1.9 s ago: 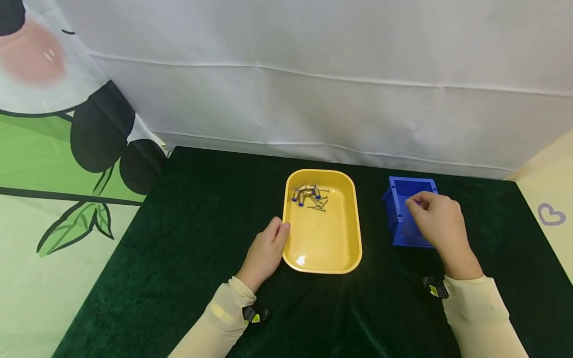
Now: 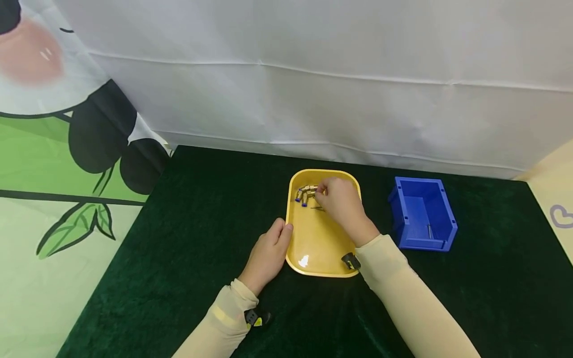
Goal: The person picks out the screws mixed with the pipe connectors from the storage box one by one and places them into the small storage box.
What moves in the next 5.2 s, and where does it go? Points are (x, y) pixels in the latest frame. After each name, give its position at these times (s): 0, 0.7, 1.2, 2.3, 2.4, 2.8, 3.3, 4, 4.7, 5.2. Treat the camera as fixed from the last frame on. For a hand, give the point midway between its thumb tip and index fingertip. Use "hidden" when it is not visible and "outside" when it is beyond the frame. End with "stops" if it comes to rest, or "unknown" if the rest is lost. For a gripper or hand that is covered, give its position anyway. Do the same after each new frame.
right hand: (310, 195) (315, 198) (313, 199) (313, 206) (312, 207) (311, 207) (311, 207) (311, 201) (319, 204) (318, 207)

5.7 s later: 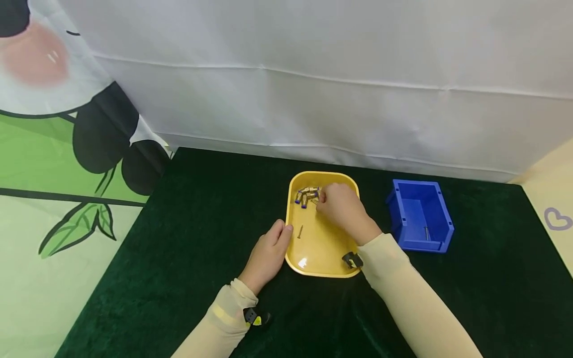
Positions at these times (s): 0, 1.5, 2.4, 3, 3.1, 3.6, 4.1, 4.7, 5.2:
small silver screw: hidden (419, 200) (410, 225) stops
right hand: (316, 206) (415, 207) (415, 213) (370, 199) (362, 198) (320, 192) (293, 203) (286, 222) (296, 223)

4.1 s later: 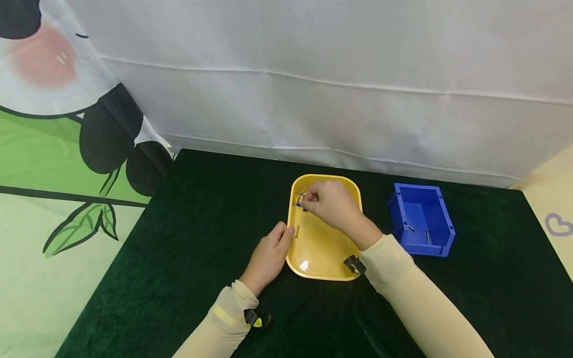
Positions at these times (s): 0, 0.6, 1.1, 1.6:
right hand: (295, 205) (288, 224) (298, 225) (305, 204)

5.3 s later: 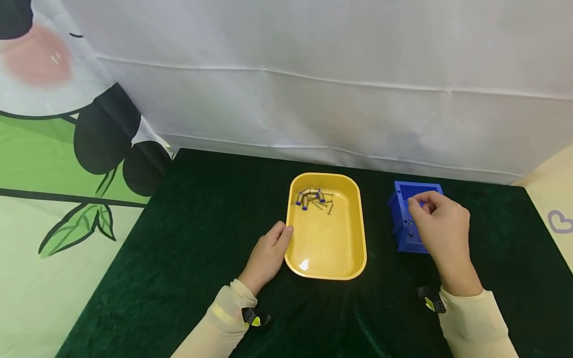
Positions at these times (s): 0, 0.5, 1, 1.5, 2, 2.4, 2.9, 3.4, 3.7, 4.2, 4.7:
small silver screw: (329, 194) (329, 194) (329, 194) hidden hidden hidden hidden hidden (330, 193) (342, 190) (357, 187)
right hand: (401, 201) (344, 200) (330, 199) (312, 195) (320, 194) (323, 194) (323, 196) (325, 194) (324, 194) (327, 188) (354, 191)

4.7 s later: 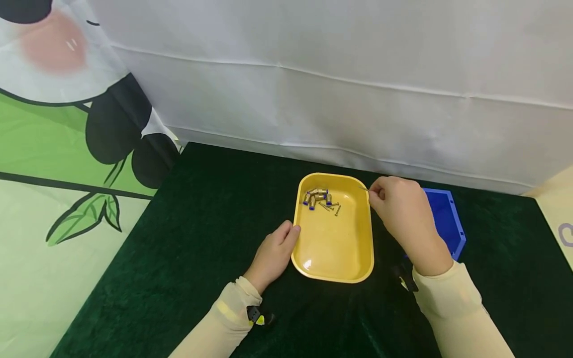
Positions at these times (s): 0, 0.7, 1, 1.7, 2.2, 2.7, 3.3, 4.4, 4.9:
small silver screw: (367, 190) (414, 199) (416, 206) (416, 209) (420, 213) (419, 218) hidden hidden hidden
right hand: (364, 194) (413, 205) (412, 211) (412, 214) (418, 221) (416, 226) (413, 224) (363, 213) (330, 195)

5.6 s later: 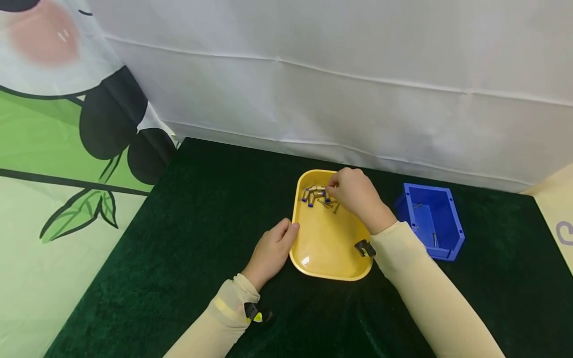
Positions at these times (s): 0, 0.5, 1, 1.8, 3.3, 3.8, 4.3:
small silver screw: (337, 208) hidden hidden (335, 192) (399, 203) (394, 205) (379, 205)
right hand: (322, 191) (329, 201) (325, 202) (333, 194) (397, 207) (390, 209) (377, 205)

